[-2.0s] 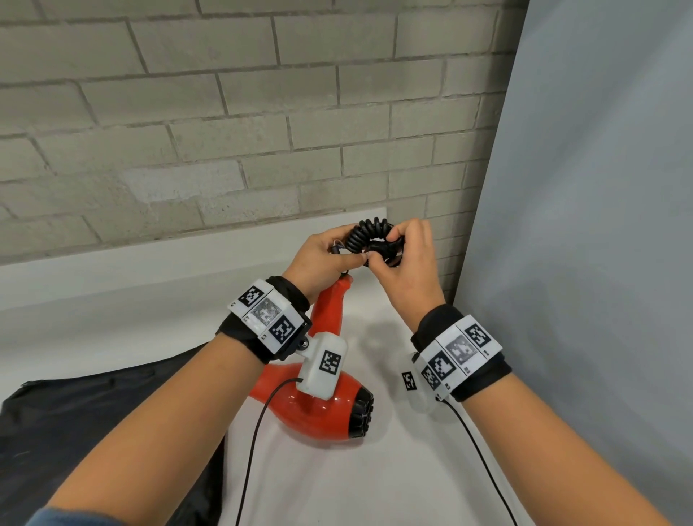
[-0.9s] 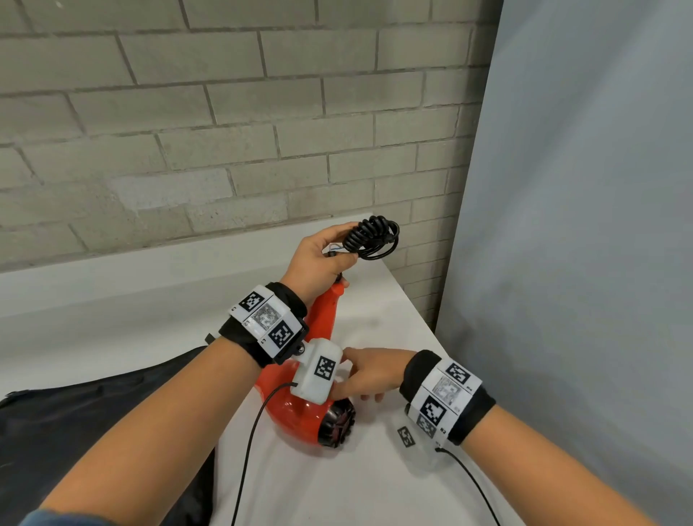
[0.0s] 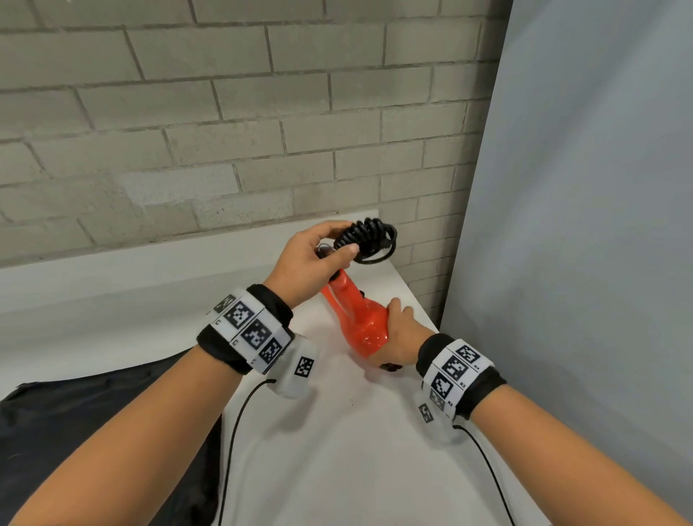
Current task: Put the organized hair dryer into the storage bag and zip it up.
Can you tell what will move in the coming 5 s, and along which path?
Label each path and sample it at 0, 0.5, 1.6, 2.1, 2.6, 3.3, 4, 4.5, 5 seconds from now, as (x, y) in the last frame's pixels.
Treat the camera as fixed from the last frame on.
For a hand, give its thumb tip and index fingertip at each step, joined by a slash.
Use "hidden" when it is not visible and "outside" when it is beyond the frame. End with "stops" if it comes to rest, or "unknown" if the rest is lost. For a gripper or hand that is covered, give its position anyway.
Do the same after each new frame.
red hair dryer with black cord: (363, 323) (377, 318) (382, 326) (391, 324) stops
black zippered storage bag: (76, 428) (76, 428) (76, 428) (76, 428) (4, 482) outside outside (1, 370) (27, 377)
left hand: (354, 244)/(356, 221) (288, 312)/(285, 311) (297, 341)/(281, 322) (182, 367)/(183, 340) (152, 373)/(163, 369) (160, 332)/(187, 331) (117, 320)/(142, 302) (132, 320)/(128, 307) (119, 353)/(146, 345)
right hand: (363, 365)/(385, 312) (384, 350)/(380, 298) (391, 350)/(386, 307) (266, 362)/(271, 337) (184, 385)/(177, 348) (270, 328)/(241, 314) (263, 353)/(264, 325) (246, 359)/(228, 352) (250, 355)/(250, 354)

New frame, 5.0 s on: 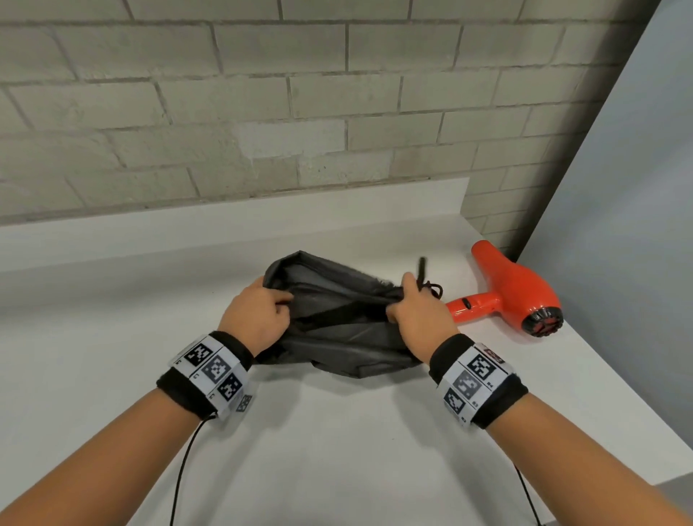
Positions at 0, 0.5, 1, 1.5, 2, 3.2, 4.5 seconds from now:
red hair dryer with black cord: (513, 292) (513, 292) (513, 292) (513, 292) (513, 289) (541, 200) (444, 225)
black zippered storage bag: (338, 318) (340, 350) (326, 341) (331, 333) (332, 327) (436, 337) (430, 295)
left hand: (280, 303)/(296, 297) (276, 368)/(291, 313) (292, 343)/(281, 294) (288, 339)/(270, 284) (281, 313)/(269, 286) (362, 316)/(358, 283) (319, 240)/(343, 217)
right hand: (402, 312)/(394, 311) (397, 362)/(404, 320) (393, 361)/(367, 336) (412, 305)/(412, 300) (446, 305)/(465, 287) (464, 257)/(479, 224) (449, 303)/(443, 297)

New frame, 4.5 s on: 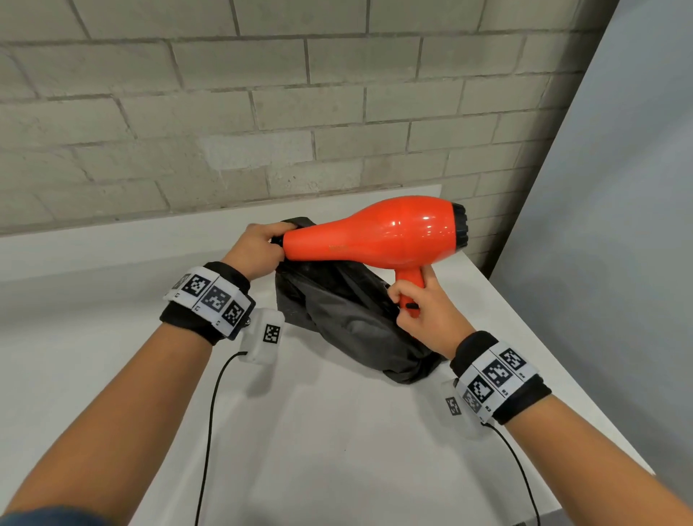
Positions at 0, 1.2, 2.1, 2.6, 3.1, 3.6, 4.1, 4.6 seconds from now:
red hair dryer with black cord: (396, 236) (384, 263) (393, 288) (337, 259) (332, 258) hidden hidden hidden
black zippered storage bag: (349, 312) (385, 312) (373, 316) (373, 296) (378, 298) (377, 293) (366, 300) (395, 299)
left hand: (275, 253)/(300, 229) (359, 214)/(372, 208) (373, 287)/(384, 225) (331, 276)/(329, 222) (333, 276)/(325, 233) (293, 228)/(302, 238) (297, 232)/(308, 241) (292, 279)/(306, 279)
right hand: (403, 313)/(395, 308) (406, 312)/(380, 296) (402, 322)/(397, 282) (466, 250)/(462, 246) (478, 240)/(471, 230) (490, 240)/(509, 226) (454, 225)/(440, 220) (281, 281)/(286, 271)

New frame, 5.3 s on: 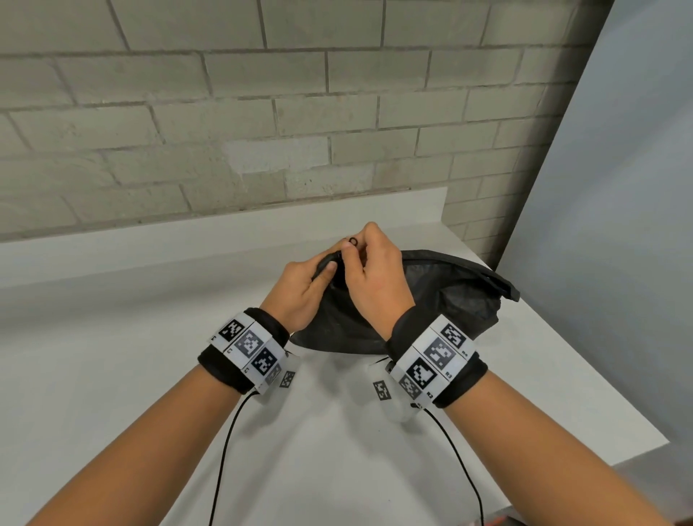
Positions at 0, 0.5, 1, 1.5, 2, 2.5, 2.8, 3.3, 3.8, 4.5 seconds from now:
black zippered storage bag: (422, 298) (421, 298) (381, 300) (394, 298) (392, 288) (402, 286) (422, 294) (424, 264) (414, 238) (403, 250)
left hand: (335, 260)/(348, 236) (331, 250)/(331, 260) (304, 258)/(323, 265) (296, 288)/(322, 293) (296, 279)/(313, 268) (319, 286)/(340, 266) (340, 283)/(364, 256) (356, 251)/(363, 234) (360, 235)/(358, 218) (355, 246)/(355, 234)
right hand: (346, 239)/(351, 253) (364, 234)/(366, 244) (490, 285)/(495, 284) (499, 241)/(522, 231) (512, 269)/(485, 274) (516, 258)/(492, 263) (533, 248)/(510, 257) (489, 222)/(477, 220) (460, 209)/(449, 198) (435, 231)/(427, 223)

